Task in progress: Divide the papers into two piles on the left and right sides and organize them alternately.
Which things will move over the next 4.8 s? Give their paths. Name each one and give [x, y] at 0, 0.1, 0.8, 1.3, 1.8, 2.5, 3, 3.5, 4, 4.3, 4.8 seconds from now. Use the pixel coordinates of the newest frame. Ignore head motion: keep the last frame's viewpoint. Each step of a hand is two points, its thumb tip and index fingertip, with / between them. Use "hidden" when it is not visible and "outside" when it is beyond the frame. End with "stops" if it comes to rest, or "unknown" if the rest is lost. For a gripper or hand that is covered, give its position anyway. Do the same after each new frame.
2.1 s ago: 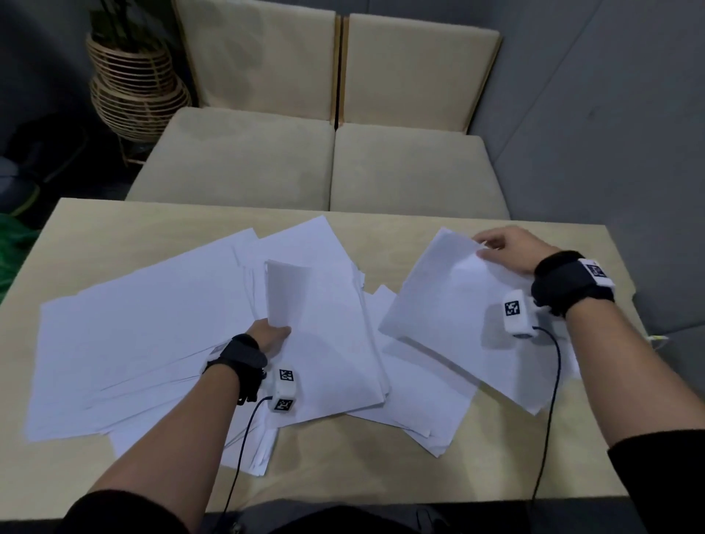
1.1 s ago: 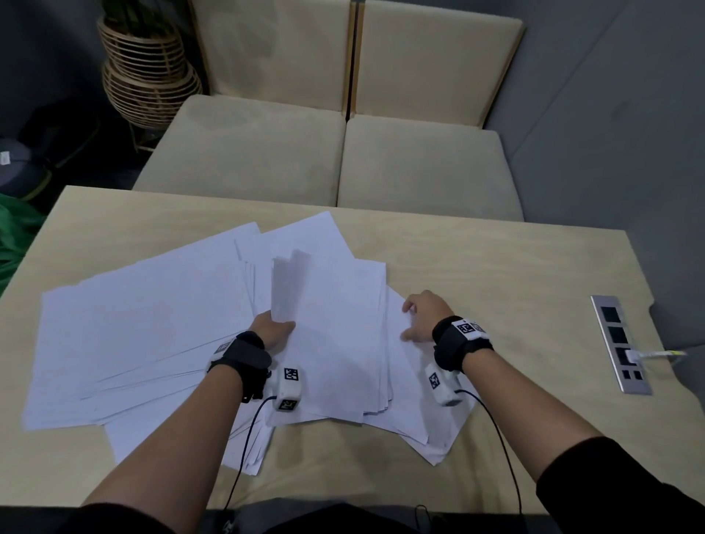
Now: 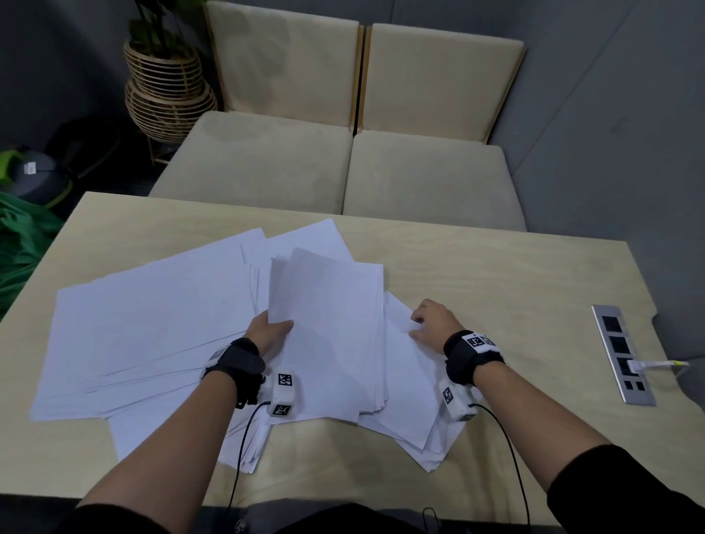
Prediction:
thick stack of white paper: [327, 335] [328, 331] [317, 313] [311, 322] [316, 297] [307, 223] [294, 223] [291, 227] [320, 252] [332, 321] [336, 308]
white paper sheet: [408, 374] [408, 373] [426, 292] [358, 291] hidden hidden hidden hidden hidden hidden hidden
white paper sheet: hidden hidden [386, 385] [386, 385] [386, 385] [367, 371] [376, 354] [409, 329] [425, 252] [347, 313] hidden
left hand: [290, 324]/[290, 320] [291, 321]/[291, 316] [271, 308]/[276, 296] [276, 281]/[282, 293] [278, 294]/[279, 283] [270, 238]/[270, 224] [260, 239]/[260, 225] [261, 241]/[260, 225] [284, 259]/[282, 242] [295, 312]/[298, 300] [313, 305]/[307, 293]
right hand: [412, 332]/[415, 326] [414, 329]/[416, 324] [477, 257]/[466, 249] [398, 309]/[397, 300] [396, 339]/[400, 319] [399, 334]/[392, 318] [430, 301]/[424, 305] [461, 289]/[452, 282] [462, 252]/[456, 235] [388, 312]/[381, 305] [361, 307]/[387, 288]

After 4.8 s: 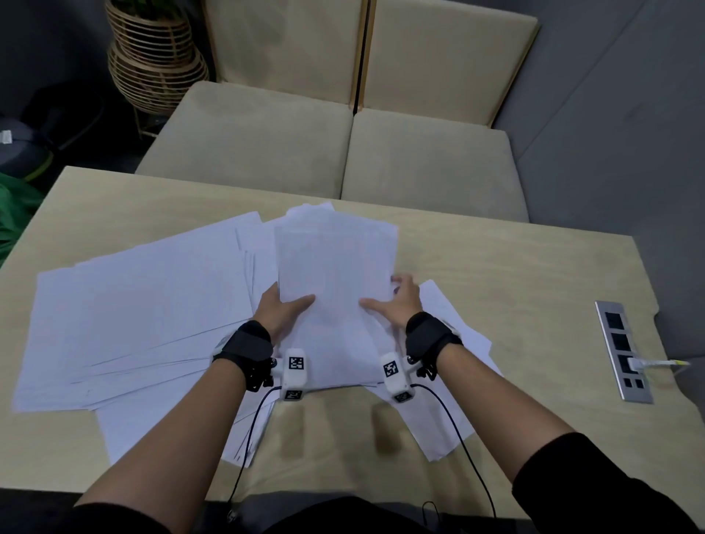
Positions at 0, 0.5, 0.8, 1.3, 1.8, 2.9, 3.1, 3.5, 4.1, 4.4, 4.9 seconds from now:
thick stack of white paper: [336, 299] [355, 208] [353, 228] [352, 234] [318, 306] [318, 313] [318, 312] [318, 312] [319, 313] [319, 313] [312, 310]
few white paper sheets: [438, 380] [438, 380] [438, 380] [438, 380] [421, 362] [442, 364] [441, 362] [448, 371] [463, 341] [441, 266] [371, 305]
left hand: [312, 296]/[306, 284] [322, 222]/[305, 207] [330, 230]/[307, 212] [329, 240]/[321, 229] [296, 294]/[285, 290] [292, 300]/[280, 298] [292, 300]/[280, 297] [292, 300]/[281, 300] [293, 300]/[281, 299] [291, 300]/[282, 299] [290, 294]/[282, 294]
right hand: [362, 299]/[389, 280] [393, 230]/[408, 210] [392, 243]/[407, 220] [397, 242]/[400, 223] [408, 325]/[427, 295] [451, 331]/[461, 318] [452, 326]/[454, 318] [455, 337]/[473, 329] [500, 308]/[491, 296] [474, 242]/[470, 202] [411, 277]/[418, 257]

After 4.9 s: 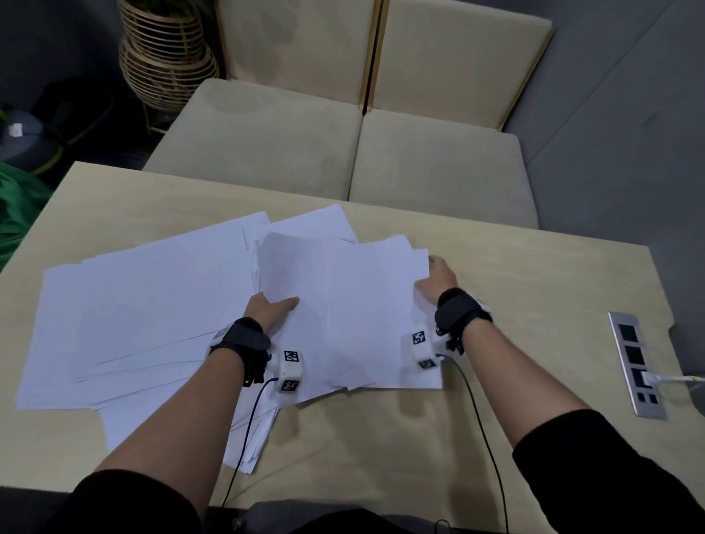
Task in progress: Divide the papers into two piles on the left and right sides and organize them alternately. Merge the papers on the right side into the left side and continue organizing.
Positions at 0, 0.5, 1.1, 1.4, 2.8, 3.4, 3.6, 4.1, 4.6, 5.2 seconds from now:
thick stack of white paper: [319, 314] [327, 318] [338, 307] [326, 269] [134, 152] [117, 148] [88, 138] [119, 166] [140, 201] [198, 332]
white paper sheet: hidden hidden hidden hidden [186, 314] [205, 315] [254, 316] [279, 335] [324, 321] [258, 322]
left hand: [297, 297]/[289, 296] [306, 294]/[293, 296] [320, 295]/[313, 286] [302, 268]/[297, 256] [101, 170]/[97, 180] [78, 169]/[83, 174] [51, 161]/[52, 159] [82, 187]/[91, 183] [103, 209]/[109, 200] [175, 288]/[185, 300]
right hand: [421, 282]/[428, 262] [377, 307]/[366, 298] [370, 304]/[392, 274] [371, 287]/[366, 270] [234, 328]/[257, 315] [272, 326]/[264, 321] [337, 316]/[329, 309] [302, 332]/[341, 324] [381, 294]/[365, 288] [309, 291]/[304, 286]

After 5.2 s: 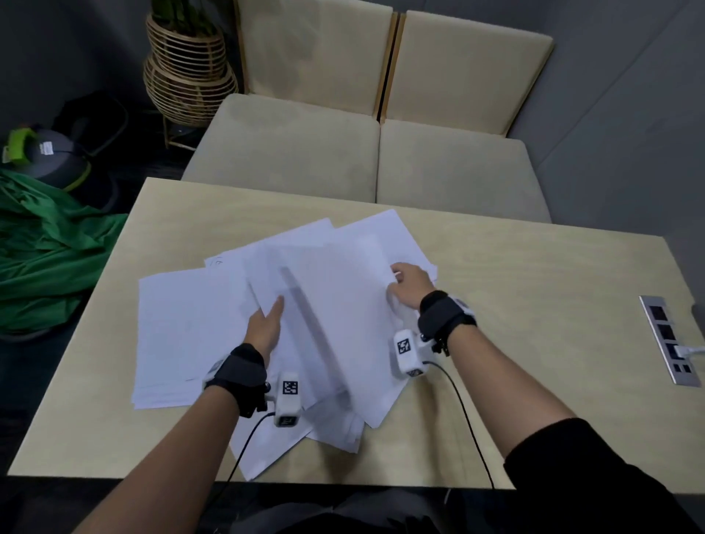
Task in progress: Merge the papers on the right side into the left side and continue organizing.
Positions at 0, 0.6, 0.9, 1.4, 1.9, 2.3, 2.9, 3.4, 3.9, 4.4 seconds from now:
thick stack of white paper: [300, 328] [327, 318] [327, 317] [325, 316] [315, 305] [320, 311] [349, 337] [358, 340] [351, 338] [344, 338]
white paper sheet: hidden [413, 331] [415, 326] [404, 320] [421, 293] [426, 308] [365, 344] hidden hidden hidden
left hand: [284, 288]/[279, 300] [295, 316]/[288, 302] [292, 315]/[287, 301] [290, 315]/[284, 300] [280, 307]/[273, 293] [287, 306]/[279, 292] [308, 300]/[283, 302] [336, 334]/[298, 315] [324, 324]/[292, 314] [329, 334]/[289, 315]
right hand: [391, 287]/[385, 283] [415, 335]/[444, 305] [422, 330]/[441, 303] [390, 317]/[392, 314] [466, 277]/[463, 273] [449, 249]/[445, 260] [427, 328]/[447, 301] [433, 317]/[443, 303] [441, 299]/[440, 287] [440, 291]/[434, 285]

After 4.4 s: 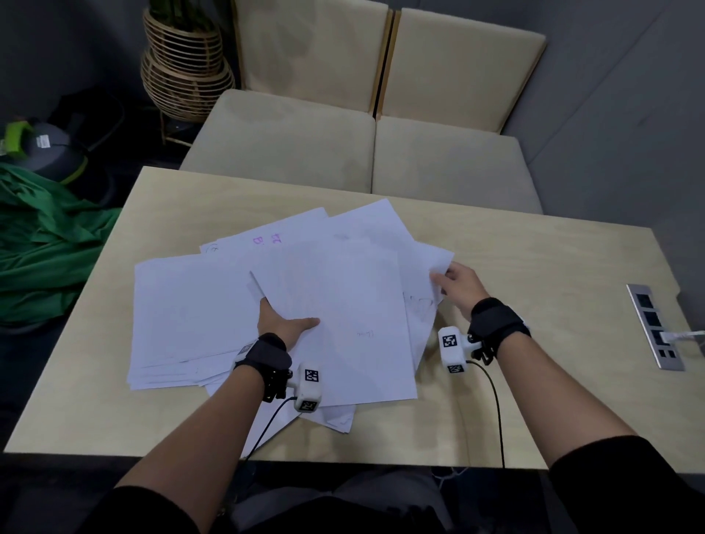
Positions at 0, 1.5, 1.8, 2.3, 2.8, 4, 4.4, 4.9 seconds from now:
thick stack of white paper: [337, 322] [326, 310] [329, 310] [330, 311] [331, 308] [333, 219] [343, 224] [336, 220]
white sheet with handwriting: [421, 292] [343, 312] [343, 311] [342, 313] [342, 310] hidden hidden hidden
left hand: [322, 317]/[283, 300] [300, 303]/[280, 285] [301, 305]/[280, 286] [301, 303]/[285, 285] [304, 294]/[293, 278] [296, 222]/[279, 203] [321, 221]/[292, 195] [313, 225]/[293, 208]
right hand: [431, 275]/[425, 270] [362, 270]/[360, 265] [362, 272]/[363, 261] [370, 280]/[382, 268] [371, 273]/[375, 258] [380, 236]/[391, 213] [375, 233]/[382, 221] [375, 229]/[375, 221]

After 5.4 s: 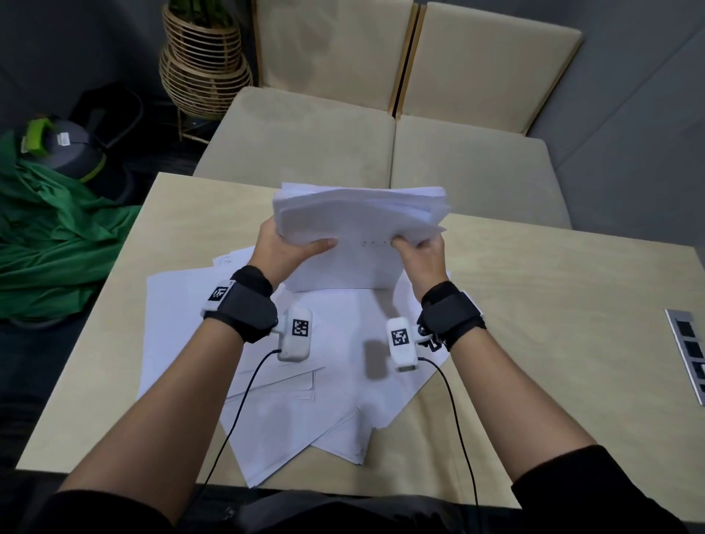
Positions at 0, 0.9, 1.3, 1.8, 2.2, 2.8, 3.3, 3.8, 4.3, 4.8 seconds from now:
thick stack of white paper: [355, 236] [337, 236] [336, 242] [295, 226] [283, 180] [243, 119] [256, 136] [263, 150] [260, 148] [310, 208]
loose white paper sheets: [372, 355] [372, 355] [372, 355] [372, 355] [376, 353] [377, 324] [304, 321] [302, 321] [428, 365] [423, 390]
left hand: [331, 243]/[315, 216] [323, 253]/[310, 237] [326, 254]/[314, 236] [283, 237]/[272, 227] [273, 202]/[258, 189] [239, 145]/[215, 134] [242, 164]/[223, 149] [250, 173]/[237, 161] [247, 171]/[229, 156] [294, 222]/[283, 208]
right hand: [392, 243]/[400, 229] [378, 233]/[361, 183] [366, 221]/[357, 187] [387, 300]/[375, 276] [385, 327]/[359, 298] [396, 296]/[411, 296] [331, 289]/[326, 278] [327, 296]/[320, 267] [443, 335]/[442, 322] [432, 359]/[436, 345]

